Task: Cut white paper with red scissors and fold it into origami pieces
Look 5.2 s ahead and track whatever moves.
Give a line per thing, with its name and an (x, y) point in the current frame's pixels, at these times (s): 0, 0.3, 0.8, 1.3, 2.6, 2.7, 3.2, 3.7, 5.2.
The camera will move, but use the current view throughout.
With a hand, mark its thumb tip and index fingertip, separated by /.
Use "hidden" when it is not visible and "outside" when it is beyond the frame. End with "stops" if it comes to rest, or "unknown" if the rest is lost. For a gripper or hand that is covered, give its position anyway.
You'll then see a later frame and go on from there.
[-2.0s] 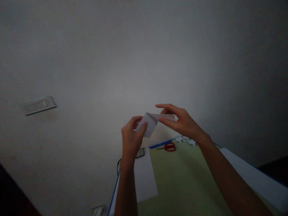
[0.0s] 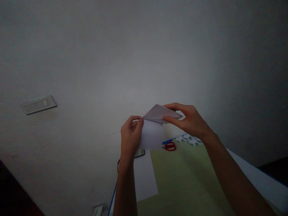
folded white paper: (156, 125) (156, 125) (156, 125) (153, 130) (152, 126) (151, 127) (150, 129) (153, 131) (155, 128)
left hand: (144, 120)/(143, 121) (144, 119)/(143, 120) (144, 119)/(144, 120) (144, 120)/(143, 121) (142, 116)/(141, 116) (142, 116)/(140, 116) (137, 116)/(137, 118) (142, 119)/(140, 121) (143, 119)/(141, 121)
right hand: (164, 117)/(160, 110) (164, 117)/(162, 112) (165, 116)/(163, 111) (164, 118)/(160, 118) (164, 114)/(164, 115) (163, 114)/(164, 116) (164, 116)/(164, 118) (166, 116)/(166, 119) (166, 114)/(165, 114)

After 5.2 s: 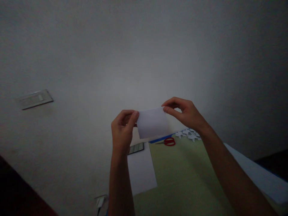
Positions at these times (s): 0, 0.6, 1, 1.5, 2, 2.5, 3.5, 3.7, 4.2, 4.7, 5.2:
folded white paper: (152, 122) (154, 125) (158, 129) (157, 119) (143, 116) (141, 116) (141, 118) (141, 118) (151, 129) (158, 128) (162, 136)
left hand: (139, 113)/(137, 115) (148, 116)/(145, 117) (155, 119)/(152, 120) (153, 123)/(151, 123) (140, 115)/(139, 117) (131, 115)/(137, 116) (139, 118)/(139, 113) (139, 117)/(138, 112) (146, 123)/(152, 122) (150, 126)/(158, 124) (154, 129)/(163, 130)
right hand: (163, 109)/(163, 108) (162, 110)/(162, 111) (157, 118)/(158, 120) (160, 110)/(161, 111) (144, 128)/(143, 104) (141, 126)/(144, 108) (141, 124)/(145, 112) (141, 124)/(144, 113) (148, 113)/(149, 111) (142, 126)/(139, 126) (140, 137)/(135, 133)

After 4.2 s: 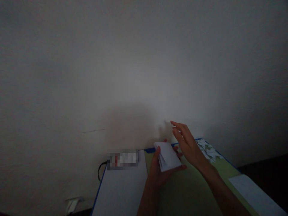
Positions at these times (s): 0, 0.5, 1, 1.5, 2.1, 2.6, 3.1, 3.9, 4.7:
folded white paper: (167, 157) (180, 158) (179, 164) (175, 162) (174, 163) (171, 161) (165, 158) stops
left hand: (159, 144)/(167, 138) (167, 150)/(177, 144) (167, 151)/(178, 150) (163, 151)/(174, 149) (162, 152)/(175, 149) (159, 150)/(172, 146) (154, 150)/(163, 149) (155, 149)/(163, 148) (155, 149)/(165, 146)
right hand: (174, 130)/(170, 122) (151, 150)/(145, 148) (140, 158)/(132, 147) (139, 152)/(130, 143) (140, 154)/(131, 147) (133, 163)/(122, 150) (127, 167)/(117, 148) stops

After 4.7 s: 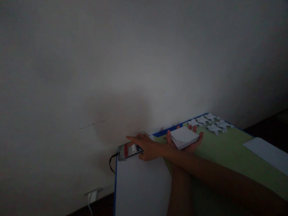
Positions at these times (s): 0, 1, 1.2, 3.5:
right hand: (140, 156)/(126, 137) (141, 155)/(126, 137) (140, 156)/(126, 138) outside

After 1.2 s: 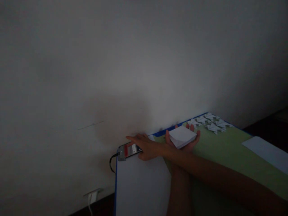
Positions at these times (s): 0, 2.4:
right hand: (140, 156)/(126, 138) outside

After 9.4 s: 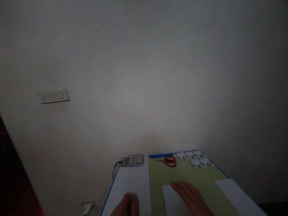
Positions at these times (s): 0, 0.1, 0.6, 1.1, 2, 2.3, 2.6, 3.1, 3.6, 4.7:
folded white paper: (175, 201) (175, 201) (167, 193) (172, 185) (174, 176) (177, 184) (172, 174) (173, 179) (172, 180) (175, 181)

